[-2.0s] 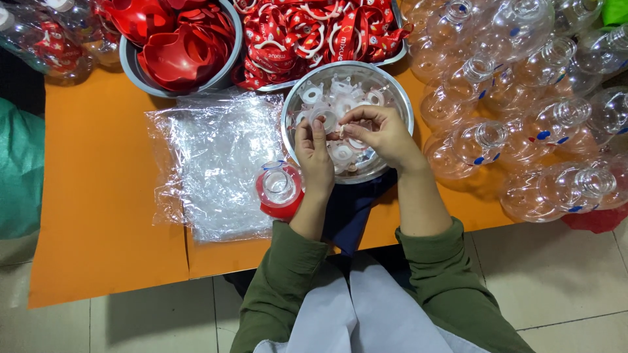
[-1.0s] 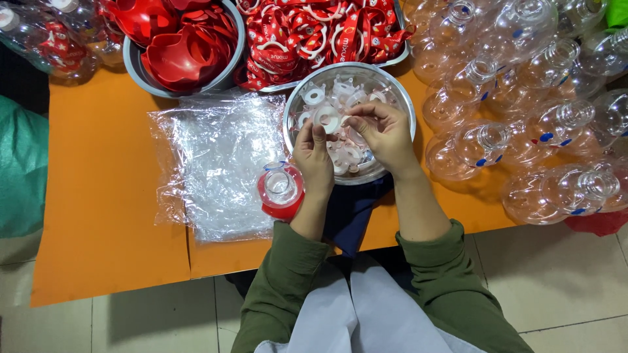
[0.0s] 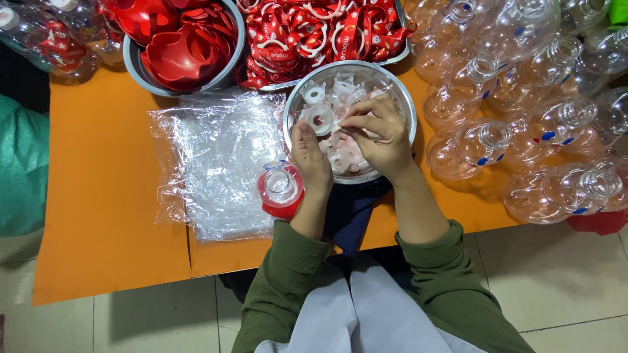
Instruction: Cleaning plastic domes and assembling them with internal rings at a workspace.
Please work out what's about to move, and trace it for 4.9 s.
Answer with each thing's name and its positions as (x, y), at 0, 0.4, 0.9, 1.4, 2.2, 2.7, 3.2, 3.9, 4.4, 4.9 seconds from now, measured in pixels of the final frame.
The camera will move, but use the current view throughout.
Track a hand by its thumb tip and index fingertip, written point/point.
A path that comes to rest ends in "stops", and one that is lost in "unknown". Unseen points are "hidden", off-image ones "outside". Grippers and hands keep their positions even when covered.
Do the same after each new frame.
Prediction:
left hand: (299, 126)/(315, 117) (310, 125)/(320, 120) (317, 127)/(328, 125) (326, 129)/(329, 127) (319, 127)/(321, 123) (328, 129)/(327, 127) (328, 128)/(329, 124) (336, 130)/(333, 125) (331, 130)/(329, 126) (326, 128)/(327, 125)
right hand: (339, 125)/(340, 125) (340, 123)/(340, 122) (335, 120)/(336, 120) (336, 119)/(336, 120) (332, 127)/(328, 111) (332, 128)/(332, 111) (333, 127)/(330, 112) (338, 130)/(336, 113) (334, 131)/(333, 113) (333, 130)/(330, 114)

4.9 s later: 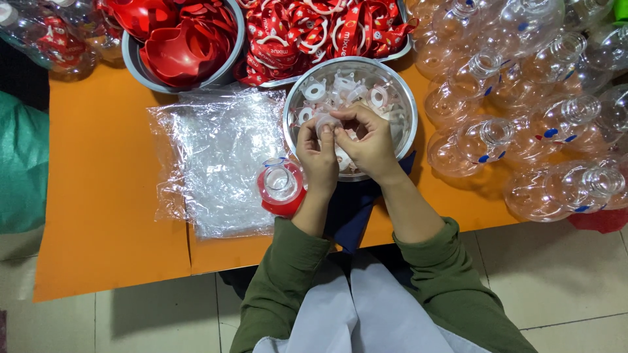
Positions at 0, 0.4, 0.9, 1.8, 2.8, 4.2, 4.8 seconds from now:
translucent plastic cap: (327, 124) (338, 117) (332, 116) (334, 124) (335, 127) (335, 110) (334, 119)
left hand: (327, 125)/(328, 122) (321, 122)/(327, 118) (335, 122)/(334, 117) (342, 129)/(336, 120) (342, 132)/(334, 122) (329, 120)/(334, 113) (312, 120)/(330, 127)
right hand: (334, 127)/(331, 111) (346, 114)/(344, 95) (339, 120)/(339, 104) (342, 124)/(337, 113) (340, 132)/(339, 113) (341, 115)/(346, 99) (352, 112)/(347, 106)

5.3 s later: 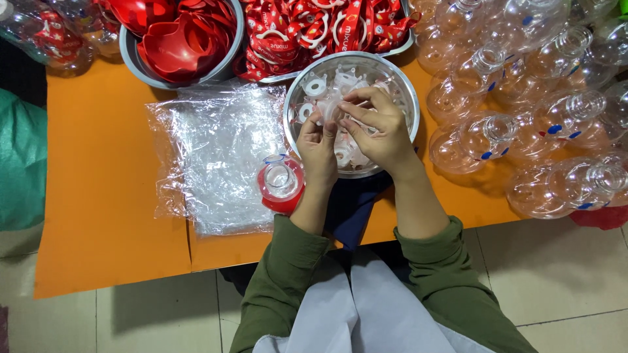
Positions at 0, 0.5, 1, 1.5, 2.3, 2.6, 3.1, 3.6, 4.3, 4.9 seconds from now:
translucent plastic cap: (329, 108) (314, 110) (316, 112) (317, 112) (318, 112) (319, 113) (318, 113) (326, 110) (339, 118) (339, 118)
white inner ring: (334, 111) (377, 114) (383, 110) (383, 110) (383, 110) (383, 110) hidden hidden hidden hidden
small translucent plastic insert: hidden hidden hidden hidden hidden hidden (348, 133) (363, 115) (345, 121) (343, 118)
left hand: (333, 121)/(329, 118) (311, 119)/(318, 119) (305, 119)/(313, 116) (306, 118)/(315, 116) (305, 118)/(316, 115) (305, 119)/(316, 117) (304, 119)/(315, 117) (321, 119)/(316, 113) (323, 120)/(328, 112) (329, 119)/(328, 111)
right hand: (339, 117)/(336, 105) (354, 108)/(360, 106) (352, 165)/(351, 164) (361, 154)/(356, 151) (355, 154)/(349, 146) (355, 156)/(350, 152) (351, 141)/(347, 133) (366, 112)/(366, 98) (343, 125)/(350, 120) (344, 115)/(347, 115)

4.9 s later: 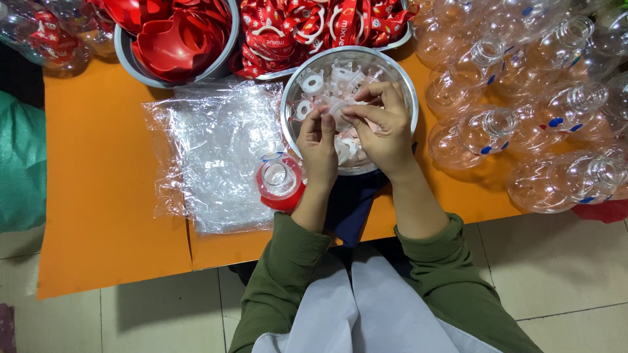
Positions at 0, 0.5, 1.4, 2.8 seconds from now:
left hand: (327, 114)/(326, 106) (340, 118)/(329, 106) (332, 120)/(319, 105) (329, 124)/(319, 104)
right hand: (341, 110)/(345, 110) (341, 110)/(343, 112) (339, 115)/(346, 88) (338, 119)/(339, 85)

